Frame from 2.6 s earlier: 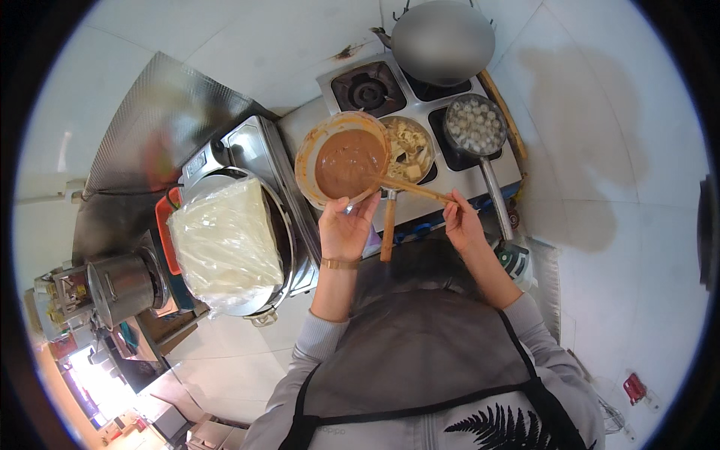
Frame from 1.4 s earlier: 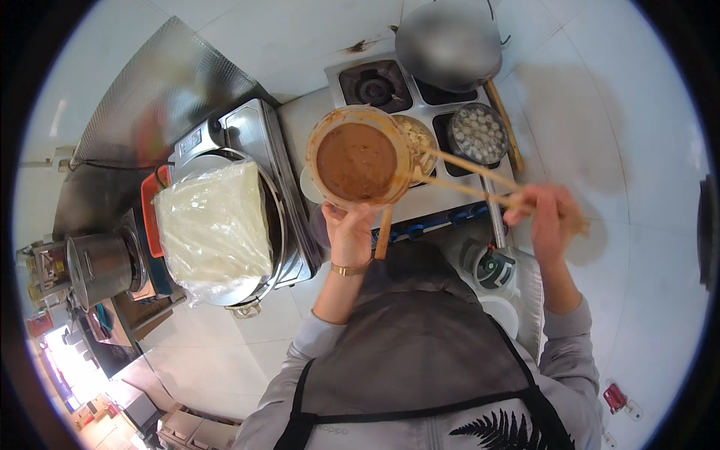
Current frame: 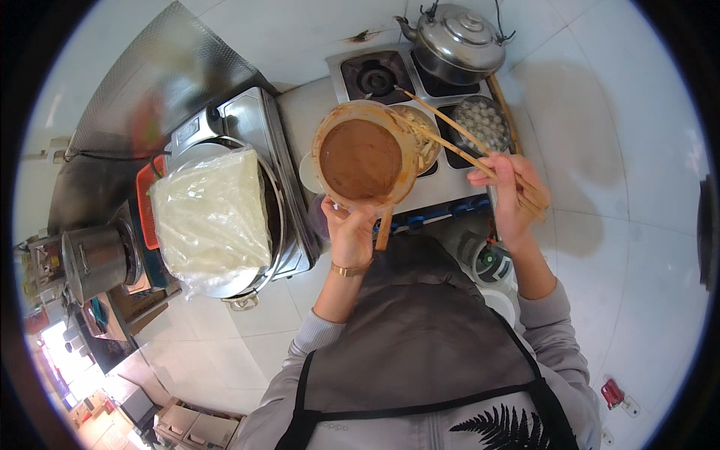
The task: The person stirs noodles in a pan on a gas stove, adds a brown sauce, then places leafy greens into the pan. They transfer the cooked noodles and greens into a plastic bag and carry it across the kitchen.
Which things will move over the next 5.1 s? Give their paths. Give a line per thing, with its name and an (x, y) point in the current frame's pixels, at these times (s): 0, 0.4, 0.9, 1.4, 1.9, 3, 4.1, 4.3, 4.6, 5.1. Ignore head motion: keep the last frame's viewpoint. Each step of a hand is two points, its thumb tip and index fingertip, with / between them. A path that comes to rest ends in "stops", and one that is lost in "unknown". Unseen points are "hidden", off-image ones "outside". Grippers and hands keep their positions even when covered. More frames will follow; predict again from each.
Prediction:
bowl of brown sauce: (363, 156) (360, 160) (322, 162) (351, 144) (357, 143) (309, 99) stops
pair of long wooden chopsticks: (467, 146) (479, 141) (436, 155) (465, 170) (443, 174) (434, 186) (444, 174) (442, 152) (437, 150) (437, 170)
clear plastic bowl: hidden hidden (350, 214) (350, 214) (350, 214) (350, 214) (350, 214) (350, 214) (342, 216) (235, 256)
left hand: (368, 208)/(340, 185) (359, 207)/(337, 189) (318, 208)/(310, 180) (350, 178)/(344, 167) (351, 183)/(343, 165) (319, 109)/(320, 110) (341, 247)/(345, 250) (343, 229)/(344, 231) (343, 236)/(343, 236) (232, 273)/(237, 273)
right hand: (500, 161)/(490, 158) (519, 153)/(506, 147) (455, 152)/(451, 151) (497, 182)/(487, 181) (472, 180)/(465, 182) (437, 197)/(440, 193) (444, 174)/(445, 177) (447, 142)/(445, 151) (442, 138)/(443, 147) (434, 159)/(435, 163)

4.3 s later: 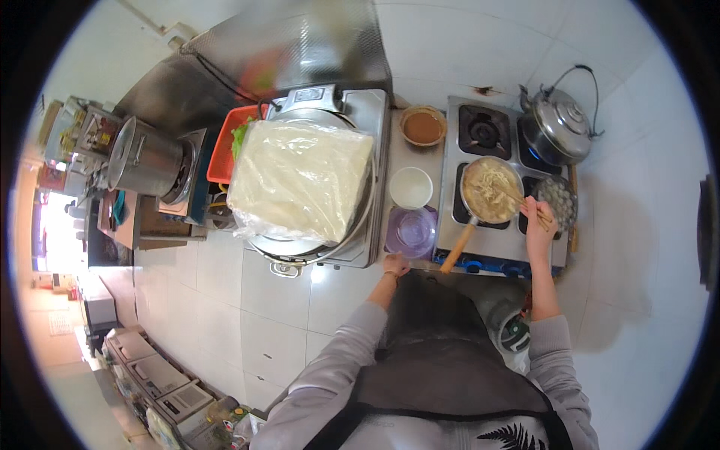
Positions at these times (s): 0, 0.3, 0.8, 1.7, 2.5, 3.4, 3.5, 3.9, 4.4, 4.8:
pair of long wooden chopsticks: (526, 206) (521, 205) (514, 222) (516, 206) hidden (495, 235) stops
clear plastic bowl: (412, 231) (409, 236) (320, 213) (316, 168) stops
bunch of lettuce leaves: hidden hidden hidden hidden (226, 148) (243, 145) (236, 149) (223, 142) (220, 172) (306, 267)
left hand: (399, 251)/(397, 254) (397, 256)/(395, 257) (298, 232)/(301, 235) (311, 236)/(300, 222) (213, 212)/(209, 210) (247, 148)/(245, 146) (238, 151)/(237, 150) (226, 142)/(233, 138) (217, 184)/(236, 166) (287, 270)/(309, 235)
right hand: (529, 202)/(524, 210) (525, 198)/(522, 207) (513, 214)/(511, 218) (518, 200)/(519, 208) (540, 263)/(548, 249) (416, 376)/(428, 375) (406, 373)/(420, 372) (390, 349)/(406, 353) (243, 183)/(256, 177) (354, 278)/(356, 270)

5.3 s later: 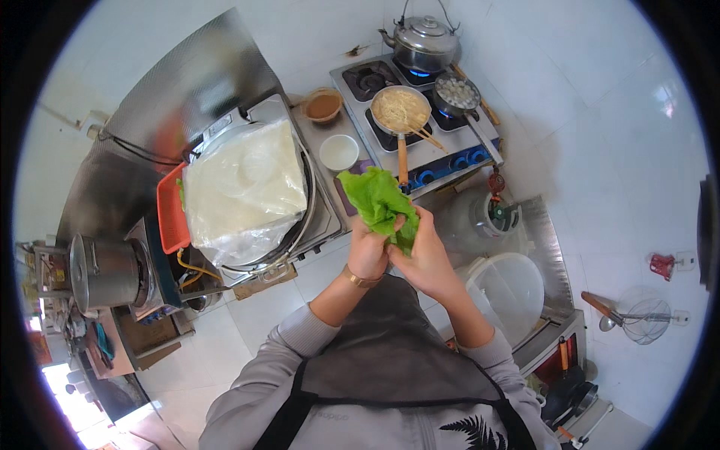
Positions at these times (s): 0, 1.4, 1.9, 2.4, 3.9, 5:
pair of long wooden chopsticks: (424, 135) (423, 141) (430, 125) (433, 123) (434, 117) (435, 128)
bunch of lettuce leaves: (380, 202) (402, 99) stops
left hand: (401, 219)/(395, 193) (352, 182)/(355, 181) (361, 218)/(363, 216) (350, 230)/(353, 228) (346, 230)/(349, 229) (354, 220)/(357, 219)
right hand: (392, 241)/(408, 208) (425, 149)/(417, 140) (437, 134)/(436, 127) (439, 132)/(439, 126) (441, 123)/(442, 123) (436, 128)/(438, 127)

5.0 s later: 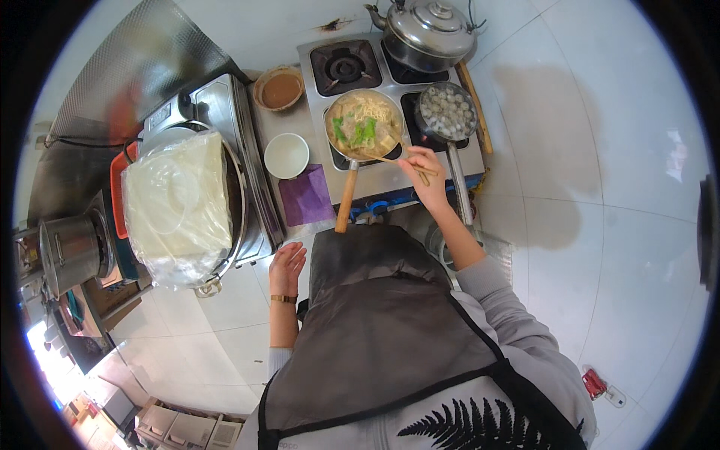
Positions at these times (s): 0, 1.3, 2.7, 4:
pair of long wooden chopsticks: (399, 163) (415, 122) (403, 139) (416, 127)
left hand: (287, 249)/(292, 245) (341, 230)/(340, 220) (336, 241)/(335, 232) (383, 213)/(375, 215)
right hand: (402, 163)/(406, 160) (418, 121)/(421, 125) (387, 140)/(389, 136) (417, 127)/(418, 127)

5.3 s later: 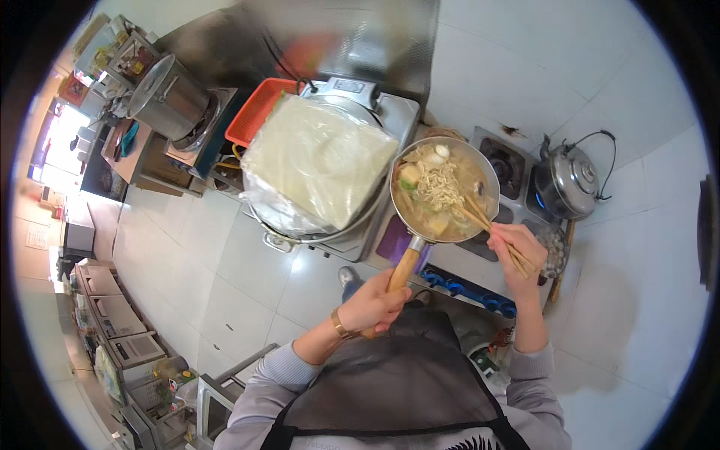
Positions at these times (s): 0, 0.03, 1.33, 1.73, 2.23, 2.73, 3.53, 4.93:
pair of long wooden chopsticks: (493, 229) (486, 228) (335, 157) (342, 145) (338, 127) (342, 122) (316, 80) (326, 103)
saucepan with wooden handle: (444, 189) (433, 185) (270, 147) (265, 142) (270, 136) (275, 131) stops
bunch of lettuce leaves: (407, 186) (397, 184) (267, 153) (268, 157) (275, 147) (280, 141) (281, 139) (290, 137)
noodles with tofu: (440, 187) (429, 182) (275, 132) (261, 135) (287, 139) (292, 138) (295, 136) (308, 143)
left hand: (413, 292)/(407, 289) (401, 291)/(396, 288) (278, 242)/(278, 243) (276, 232)/(275, 235) (280, 222)/(276, 225) (282, 217)/(278, 221) (280, 216)/(274, 220) (279, 212)/(273, 216)
right hand: (497, 238)/(497, 233) (488, 232)/(487, 228) (343, 157)/(343, 158) (361, 134)/(358, 138) (351, 112)/(352, 120) (354, 108)/(355, 115) (308, 66)/(319, 72) (318, 100)/(331, 104)

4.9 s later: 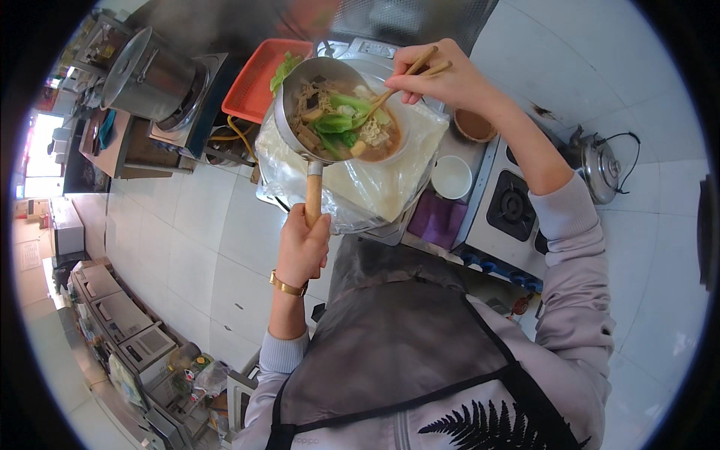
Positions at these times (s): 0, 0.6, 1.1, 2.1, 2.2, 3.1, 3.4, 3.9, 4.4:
pair of long wooden chopsticks: (399, 85) (405, 71) (404, 91) (418, 103) (420, 106) (433, 127) (453, 141) (427, 169) (417, 162)
saucepan with wooden handle: (324, 111) (320, 109) (324, 109) (328, 108) (332, 108) (349, 104) (335, 97) (333, 93) (327, 93)
bunch of lettuce leaves: (340, 121) (340, 126) (346, 130) (354, 124) (360, 121) (405, 128) stops
left hand: (329, 214)/(319, 219) (325, 214)/(315, 219) (326, 214)/(316, 216) (327, 216)/(314, 216) (327, 216)/(313, 216) (326, 215)/(309, 203) (305, 211)/(289, 199) (294, 218)/(278, 205) (283, 212)/(268, 202)
right hand: (391, 81)/(404, 86) (404, 63)/(414, 68) (391, 94)/(411, 97) (406, 107)/(410, 110) (410, 109)/(416, 113) (421, 124)/(417, 125) (440, 134)/(437, 135) (425, 173)/(427, 164) (422, 171)/(420, 165)

